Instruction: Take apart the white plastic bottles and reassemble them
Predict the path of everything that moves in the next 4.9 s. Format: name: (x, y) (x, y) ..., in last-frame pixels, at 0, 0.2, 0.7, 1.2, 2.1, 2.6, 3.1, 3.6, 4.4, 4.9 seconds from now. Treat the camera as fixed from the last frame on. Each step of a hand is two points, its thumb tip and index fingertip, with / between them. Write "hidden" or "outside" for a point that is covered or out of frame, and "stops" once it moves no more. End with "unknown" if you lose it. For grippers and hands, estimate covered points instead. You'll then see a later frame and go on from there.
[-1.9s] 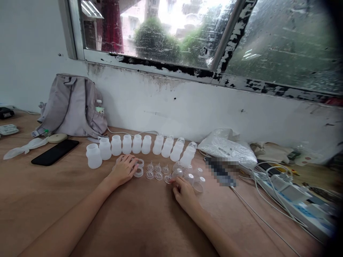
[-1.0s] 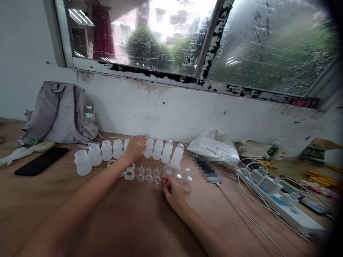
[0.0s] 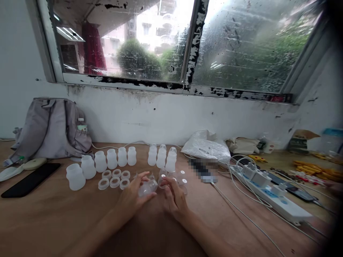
white plastic bottle body: (145, 190) (148, 200) (151, 206) (133, 227) (138, 211) (152, 206) (154, 211) (139, 213) (142, 216) (143, 189)
clear dome bottle cap: (154, 185) (158, 197) (164, 202) (164, 205) (168, 193) hidden hidden hidden hidden (169, 191)
white screw ring: (151, 186) (153, 198) (160, 203) (153, 213) (150, 191) (160, 197) (161, 202) (150, 190) (157, 196) (161, 188)
clear silicone nipple: hidden hidden hidden (160, 209) (153, 184) (165, 193) (165, 199) (155, 183) (161, 190) (163, 185)
left hand: (153, 193)/(149, 175) (157, 204)/(151, 182) (156, 215)/(156, 203) (153, 223)/(154, 222) (149, 200)/(153, 199) (156, 214)/(154, 199) (155, 228)/(158, 215) (147, 213)/(153, 204) (152, 221)/(154, 211) (148, 197)/(144, 176)
right hand: (166, 188)/(162, 179) (159, 193)/(154, 192) (164, 188)/(164, 203) (172, 190)/(168, 201) (170, 180)/(167, 185) (156, 192)/(160, 194) (155, 197)/(162, 203) (161, 189)/(161, 185) (165, 185)/(163, 188) (168, 182)/(165, 183)

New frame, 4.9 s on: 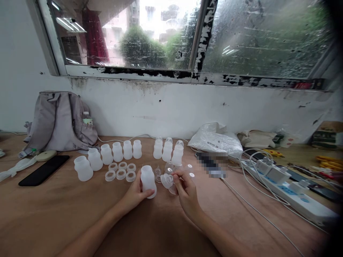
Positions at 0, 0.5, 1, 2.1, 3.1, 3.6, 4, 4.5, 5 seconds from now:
white plastic bottle body: (148, 182) (149, 182) (146, 143) (147, 146) (146, 149) stops
white screw ring: (167, 181) (167, 185) (161, 200) (162, 199) (157, 195) (153, 199) (139, 198) (108, 193) (107, 191)
clear silicone nipple: (170, 178) (170, 183) (162, 195) (162, 194) (157, 192) (155, 196) (157, 196) (155, 197) (152, 197)
left hand: (154, 190)/(150, 169) (153, 180)/(152, 166) (149, 138)/(150, 132) (155, 153)/(156, 149) (157, 200)/(159, 185) (154, 204)/(159, 191) (138, 200)/(137, 196) (111, 192)/(105, 195) (112, 203)/(109, 191)
right hand: (175, 176)/(172, 177) (173, 178)/(170, 180) (162, 192)/(161, 196) (159, 195)/(161, 194) (164, 199)/(159, 191) (160, 198)/(156, 193) (159, 202)/(155, 194) (156, 201)/(153, 194) (155, 202)/(150, 195)

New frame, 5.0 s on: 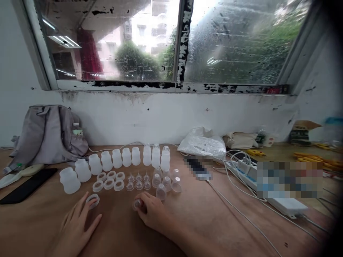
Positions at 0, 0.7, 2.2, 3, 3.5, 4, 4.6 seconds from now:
white plastic bottle body: (147, 158) (147, 158) (147, 158) (145, 161) (123, 218) (122, 226) (122, 204)
clear dome bottle cap: (147, 148) (147, 148) (147, 148) (151, 157) (139, 212) (144, 222) (169, 191)
white screw ring: (147, 151) (147, 151) (147, 151) (149, 157) (134, 214) (137, 224) (130, 184)
clear silicone nipple: (137, 204) (135, 181) (131, 172) stops
left hand: (97, 214)/(96, 202) (94, 200)/(97, 196) (89, 198)/(91, 199) (94, 199)/(97, 194) (119, 229)/(124, 200) (120, 238)/(125, 231) (120, 188)/(132, 194)
right hand: (140, 209)/(136, 202) (138, 185)/(136, 185) (132, 156)/(136, 150) (145, 157)/(148, 153) (137, 215)/(138, 208) (147, 228)/(145, 213) (170, 192)/(172, 186)

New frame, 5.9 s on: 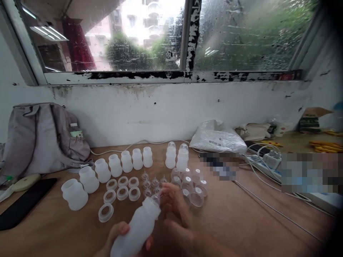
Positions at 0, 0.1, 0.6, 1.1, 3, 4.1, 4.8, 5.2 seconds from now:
white plastic bottle body: (133, 233) (132, 230) (138, 234) (139, 222) (156, 158) stops
white screw ring: (152, 206) (150, 205) (157, 213) (166, 202) (154, 225) (147, 237) (124, 208) (123, 208)
clear silicone nipple: (157, 197) (156, 195) (163, 204) (169, 198) (155, 219) (147, 230) (149, 218) (151, 213)
left hand: (135, 226)/(148, 245) (132, 222)/(146, 244) (140, 221)/(153, 248) (138, 215)/(151, 218) (151, 243)/(155, 214) (144, 242)/(147, 229) (125, 212)/(122, 201) (127, 208)/(121, 207)

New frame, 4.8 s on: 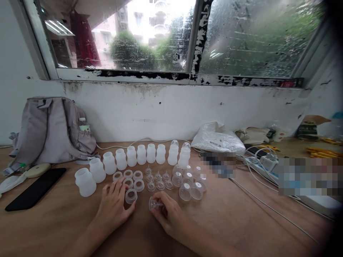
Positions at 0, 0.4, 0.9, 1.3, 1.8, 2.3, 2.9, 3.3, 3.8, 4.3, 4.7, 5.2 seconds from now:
white plastic bottle body: (173, 156) (173, 156) (173, 156) (173, 156) (170, 157) (163, 169) (151, 229) (140, 214) (142, 209) (141, 208) (140, 204) (140, 218)
clear dome bottle cap: (175, 144) (175, 144) (175, 144) (175, 144) (174, 144) (183, 171) (177, 228) (205, 202) (208, 191) stops
white screw ring: (174, 148) (174, 148) (174, 148) (174, 148) (173, 148) (177, 171) (166, 228) (153, 206) (154, 202) (153, 200) (152, 196) (156, 198)
clear silicone nipple: (154, 204) (156, 200) (157, 165) (155, 169) stops
clear silicone nipple: hidden hidden hidden hidden hidden hidden hidden (162, 201) (162, 198) (160, 197) (158, 193) (161, 193)
left hand: (132, 199)/(129, 190) (133, 196)/(128, 195) (130, 194)/(127, 194) (131, 194)/(130, 196) (135, 202)/(139, 201) (140, 207)/(139, 192) (152, 239)/(157, 212) (147, 226)/(147, 202) (142, 216)/(144, 195) (141, 213)/(143, 193) (147, 215)/(146, 206) (147, 212)/(147, 220)
right hand: (155, 210)/(153, 204) (157, 205)/(153, 199) (157, 163)/(156, 160) (155, 169)/(156, 166) (172, 147)/(176, 142) (176, 175)/(181, 167) unknown

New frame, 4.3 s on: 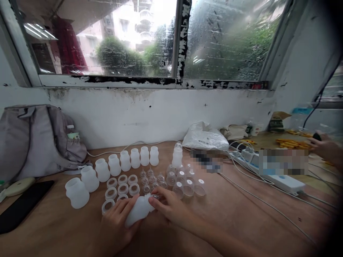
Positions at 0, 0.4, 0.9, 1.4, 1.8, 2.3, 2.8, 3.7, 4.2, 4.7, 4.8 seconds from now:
white plastic bottle body: (137, 211) (137, 208) (137, 222) (134, 197) (130, 198) (128, 197) (140, 204) (161, 157) stops
white screw ring: (150, 202) (148, 198) (152, 199) (163, 196) (155, 225) (153, 205) (152, 210) (152, 210) (142, 212) (134, 199) (134, 199)
clear silicone nipple: (155, 198) (154, 194) (156, 193) (164, 191) (158, 223) (155, 202) (153, 206) (153, 206) (144, 207) (151, 194) (151, 197)
left hand: (138, 217)/(139, 196) (144, 217)/(143, 209) (144, 215)/(144, 222) (133, 202)/(135, 188) (130, 202)/(123, 187) (134, 201)/(129, 188) (140, 212)/(140, 196) (139, 213)/(140, 197) (143, 221)/(145, 201) (135, 207)/(136, 193) (134, 205)/(135, 191)
right hand: (150, 199)/(151, 198) (152, 204)/(148, 195) (157, 186)/(160, 190) (166, 189)/(161, 189) (155, 218)/(150, 211) (153, 208)/(151, 204) (152, 196)/(152, 192) (161, 152)/(162, 150) (145, 211)/(145, 210) (151, 199)/(150, 194) (151, 201)/(149, 194)

